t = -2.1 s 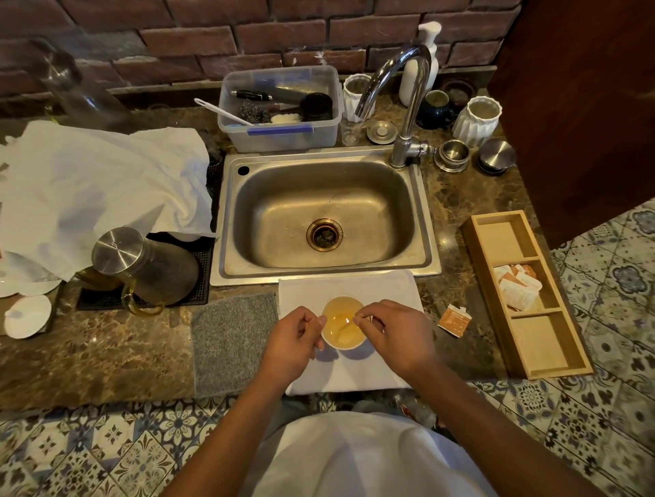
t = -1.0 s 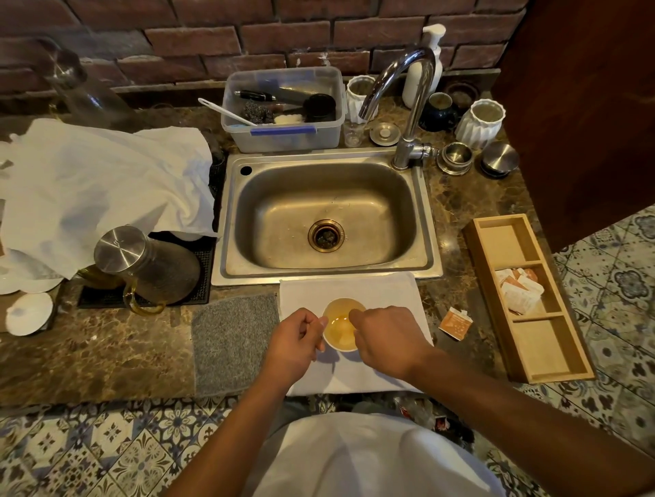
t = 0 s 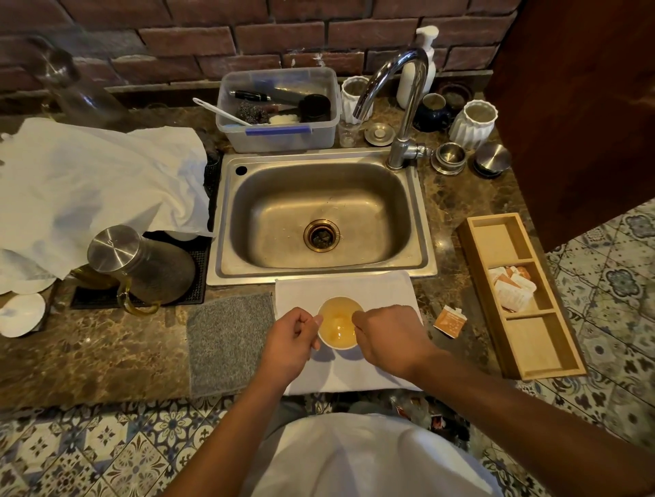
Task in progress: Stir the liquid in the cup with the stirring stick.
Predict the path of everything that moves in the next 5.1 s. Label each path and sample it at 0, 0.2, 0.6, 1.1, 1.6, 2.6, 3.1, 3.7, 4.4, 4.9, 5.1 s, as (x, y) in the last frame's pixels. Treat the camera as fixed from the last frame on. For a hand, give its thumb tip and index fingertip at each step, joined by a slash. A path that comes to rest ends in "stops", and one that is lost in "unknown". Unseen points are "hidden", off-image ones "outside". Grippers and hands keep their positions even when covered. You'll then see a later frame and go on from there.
wooden stirring stick: (351, 324) (347, 332) (353, 324) (348, 323) (349, 331) (341, 330) (350, 318) (340, 315) (329, 326) (345, 315) (345, 314)
right hand: (349, 330)/(355, 321) (350, 322)/(350, 320) (362, 329)/(369, 330) (352, 317)/(351, 313) (348, 326)/(351, 323) (346, 320)/(346, 317) (351, 323)/(353, 314) (341, 309)/(344, 304) (332, 325)/(334, 313) (338, 322)/(342, 300) (332, 327)/(332, 313)

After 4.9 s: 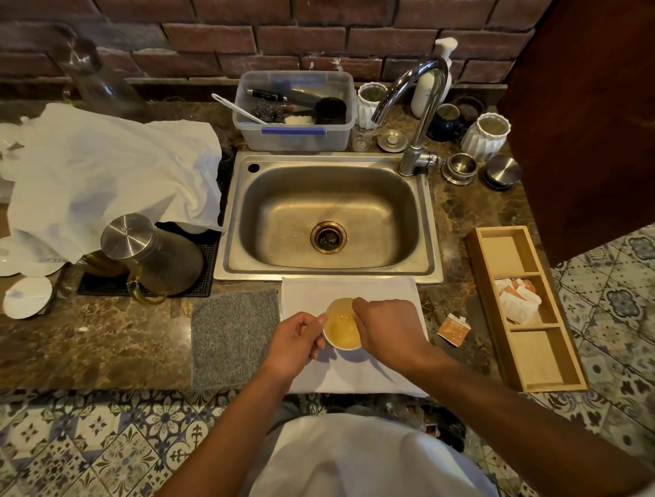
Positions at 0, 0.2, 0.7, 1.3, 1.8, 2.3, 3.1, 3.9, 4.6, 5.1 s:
wooden stirring stick: (352, 316) (352, 315) (352, 313) (356, 315) (345, 329) (343, 327) (388, 326) (394, 312) (437, 318) (432, 323)
right hand: (345, 322)/(350, 301) (339, 328)/(339, 314) (348, 321)/(350, 297) (354, 319)/(357, 307) (345, 323)/(350, 316) (343, 326)/(348, 316) (422, 323)/(422, 330) (427, 334)/(420, 346) (452, 343)/(446, 354) (446, 346)/(441, 357)

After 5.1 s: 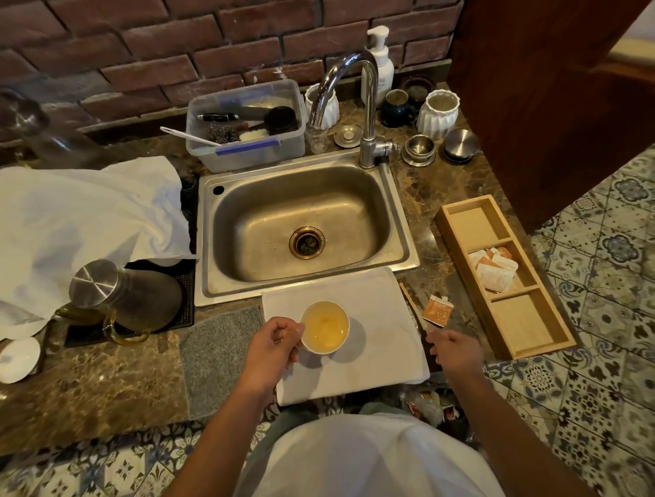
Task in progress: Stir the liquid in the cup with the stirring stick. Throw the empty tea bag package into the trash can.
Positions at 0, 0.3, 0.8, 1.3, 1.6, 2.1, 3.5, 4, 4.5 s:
wooden stirring stick: (414, 308) (415, 312) (419, 323) stops
orange tea bag package: (438, 312) (438, 312) (438, 312) (438, 312) (438, 312) (438, 312) (437, 312) (432, 309) (418, 303)
small white torn wrapper scrap: (444, 298) (444, 298) (444, 298) (444, 298) (444, 298) (444, 298) hidden hidden (449, 313)
left hand: (300, 326)/(300, 331) (300, 328)/(298, 335) (298, 330)/(296, 332) (321, 293)/(323, 286) (355, 285)/(358, 277) (425, 283)/(423, 271) (437, 302)/(428, 304) (430, 301)/(421, 308) (413, 297)/(407, 303)
right hand: (431, 328)/(429, 340) (429, 332)/(431, 344) (431, 322)/(429, 323) (446, 320)/(439, 316) (446, 340)/(443, 335) (454, 332)/(458, 334) (446, 318)/(442, 322) (443, 313)/(440, 317) (447, 310)/(456, 304)

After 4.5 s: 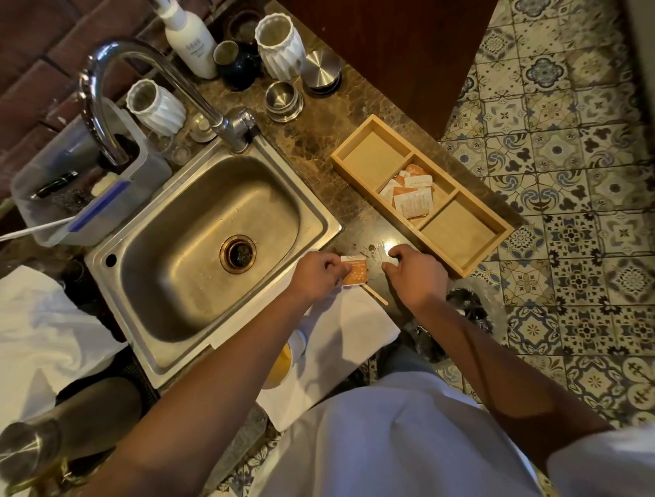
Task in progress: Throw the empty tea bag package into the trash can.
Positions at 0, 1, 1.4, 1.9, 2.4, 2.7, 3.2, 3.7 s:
orange tea bag package: (354, 271) (348, 268) (340, 250) (337, 243) (346, 300) (402, 351) (537, 404) (503, 359)
small white torn wrapper scrap: (389, 261) (383, 275) (386, 278) (404, 288) (411, 335) (483, 404) (641, 465) (591, 404)
left hand: (348, 266)/(343, 278) (342, 263)/(336, 278) (332, 246)/(328, 266) (323, 238)/(329, 254) (333, 297)/(334, 314) (391, 345)/(392, 360) (534, 397)/(531, 402) (504, 359)/(492, 357)
right hand: (386, 259)/(393, 247) (382, 267)/(386, 272) (383, 264)/(389, 278) (399, 268)/(404, 273) (413, 325)/(411, 330) (487, 387)/(481, 404) (631, 451)/(618, 463) (592, 401)/(584, 400)

